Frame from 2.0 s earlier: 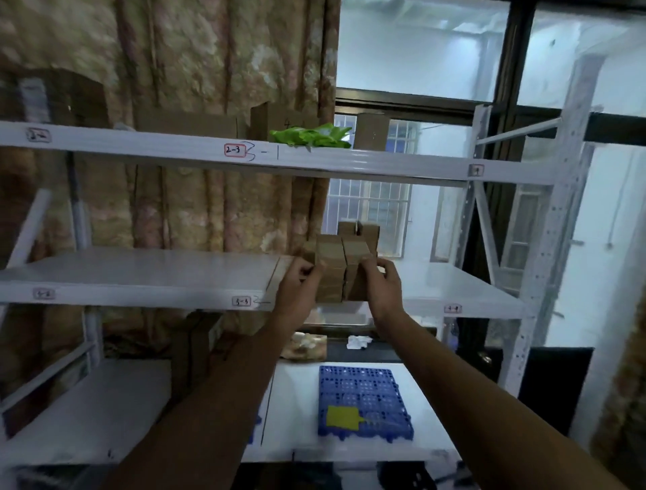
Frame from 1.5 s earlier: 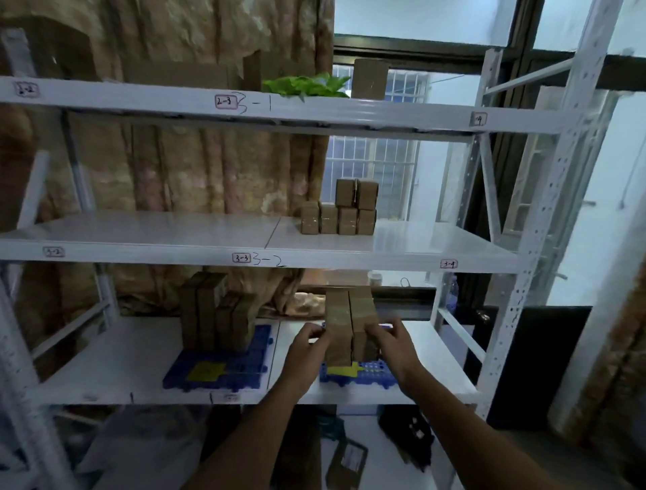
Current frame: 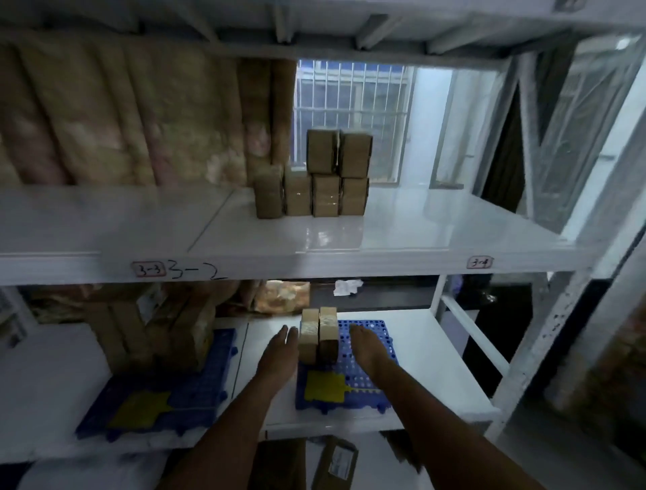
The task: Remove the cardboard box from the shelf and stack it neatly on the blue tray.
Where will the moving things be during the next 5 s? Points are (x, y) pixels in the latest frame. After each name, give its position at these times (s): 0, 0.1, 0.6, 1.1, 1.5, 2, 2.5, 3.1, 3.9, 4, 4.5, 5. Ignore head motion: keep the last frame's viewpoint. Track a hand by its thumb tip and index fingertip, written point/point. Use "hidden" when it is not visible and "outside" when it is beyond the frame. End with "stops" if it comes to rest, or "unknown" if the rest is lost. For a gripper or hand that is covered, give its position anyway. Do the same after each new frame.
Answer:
pair of small cardboard boxes: (284, 192) (284, 192) (284, 192) (284, 192) (276, 185) (270, 199) (349, 297) (346, 382) (317, 323) (318, 324) (319, 315) (319, 315)
left hand: (294, 329)/(291, 328) (297, 320)/(296, 319) (270, 242)/(284, 249) (247, 187)/(258, 205) (256, 173)/(260, 186) (245, 184)/(249, 197) (314, 319)/(300, 312) (323, 391)/(324, 395) (303, 311)/(304, 316) (303, 312)/(303, 316) (285, 297)/(283, 298) (298, 250)/(306, 268)
right hand: (353, 331)/(344, 339) (359, 323)/(351, 331) (348, 254)/(330, 261) (301, 189)/(296, 195) (285, 178)/(287, 188) (291, 186)/(290, 198) (391, 295)/(389, 293) (372, 372)/(371, 374) (332, 316)/(333, 318) (333, 315)/(333, 319) (359, 306)/(351, 307) (368, 278)/(353, 296)

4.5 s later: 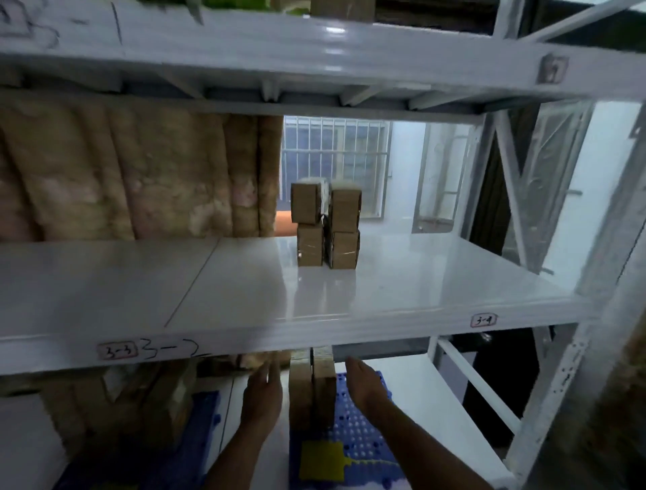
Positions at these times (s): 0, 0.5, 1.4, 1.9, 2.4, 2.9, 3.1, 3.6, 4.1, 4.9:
pair of small cardboard boxes: (326, 204) (326, 204) (324, 201) (333, 193) (380, 263) (412, 432) (408, 440) (387, 422) (367, 403) (349, 394)
left hand: (275, 361)/(272, 360) (293, 335)/(301, 346) (297, 181)/(301, 190) (305, 179)/(307, 178) (358, 239)/(358, 261) outside (390, 477)/(392, 482) (365, 434)/(366, 436) (361, 411)/(357, 410) (358, 424)/(347, 422)
right hand: (357, 366)/(347, 366) (374, 362)/(355, 376) (345, 180)/(344, 195) (349, 170)/(345, 181) (437, 247)/(433, 246) outside/(492, 476) outside/(468, 482) (409, 434)/(411, 431) (394, 408)/(395, 399) (391, 396)/(382, 406)

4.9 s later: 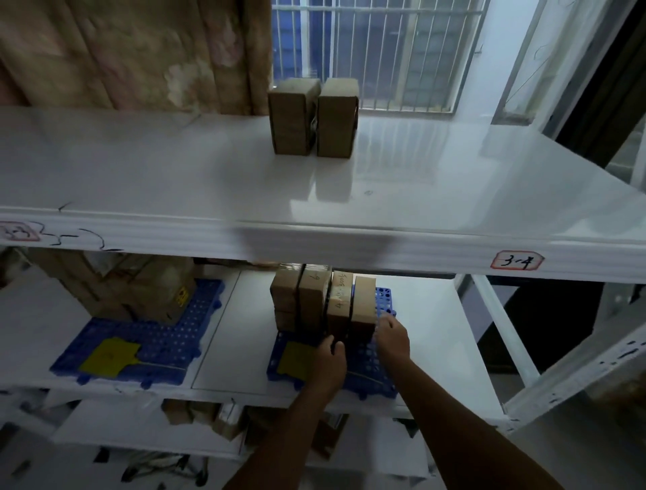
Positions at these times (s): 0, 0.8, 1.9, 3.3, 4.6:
pair of small cardboard boxes: (314, 118) (314, 118) (310, 105) (309, 120) (362, 444)
left hand: (338, 340)/(331, 335) (171, 264)/(252, 277) (277, 90)/(270, 95) (271, 99)/(273, 102) outside
right hand: (385, 320)/(371, 328) (331, 246)/(303, 275) (322, 102)/(346, 98) (343, 98)/(340, 105) outside/(420, 458)

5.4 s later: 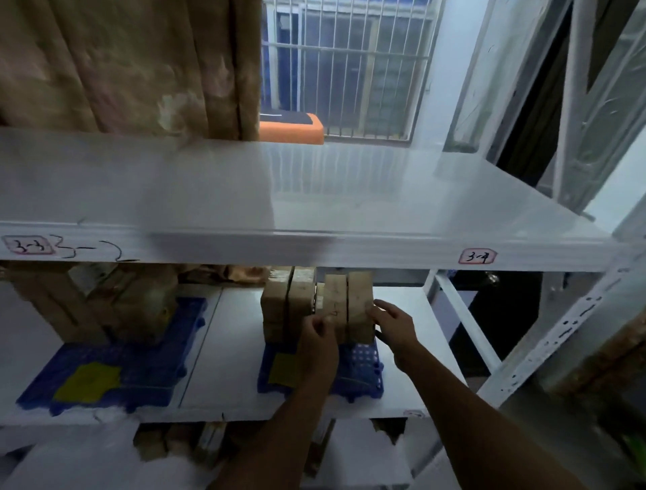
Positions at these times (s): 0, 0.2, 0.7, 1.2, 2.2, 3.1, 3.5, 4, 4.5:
pair of small cardboard boxes: (285, 332) (285, 332) (285, 332) (292, 335) (300, 334) (293, 336) stops
pair of small cardboard boxes: (288, 296) (288, 296) (288, 296) (293, 299) (302, 301) (294, 300) stops
pair of small cardboard boxes: (337, 288) (337, 288) (337, 288) (335, 327) (346, 331) (343, 338) stops
blue perforated tray with yellow tag: (338, 364) (338, 364) (338, 364) (338, 364) (338, 364) (322, 363) stops
left hand: (325, 316)/(325, 320) (329, 311)/(327, 313) (259, 303)/(255, 294) (268, 288)/(276, 292) (278, 307)/(288, 306) (267, 357)/(267, 349) (254, 348)/(251, 343) (115, 326)/(136, 331) outside
right hand: (368, 307)/(370, 302) (368, 305)/(368, 299) (373, 293)/(367, 297) (367, 289)/(352, 297) (370, 303)/(361, 309) (371, 355)/(372, 347) (369, 347)/(376, 352) (295, 330)/(297, 337) (101, 298)/(111, 302)

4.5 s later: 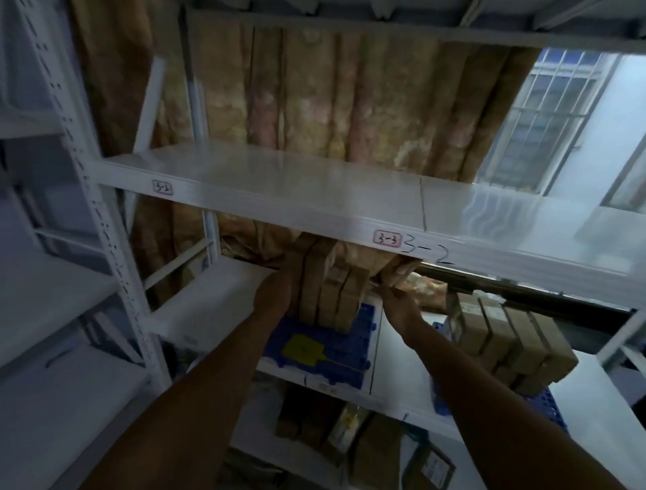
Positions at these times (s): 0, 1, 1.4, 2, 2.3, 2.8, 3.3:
stack of cardboard boxes: (325, 284) (321, 290) (324, 296) (324, 296) (325, 299) stops
left hand: (286, 273)/(287, 279) (277, 262)/(280, 272) (280, 276)/(285, 283) (280, 295)/(278, 299) (281, 321)/(281, 314) (286, 323)/(287, 315) (287, 316)/(288, 310)
right hand: (376, 286)/(372, 290) (359, 281)/(349, 287) (367, 286)/(356, 299) (374, 318)/(376, 324) (362, 348)/(365, 345) (371, 355)/(372, 348) (368, 341)/(371, 339)

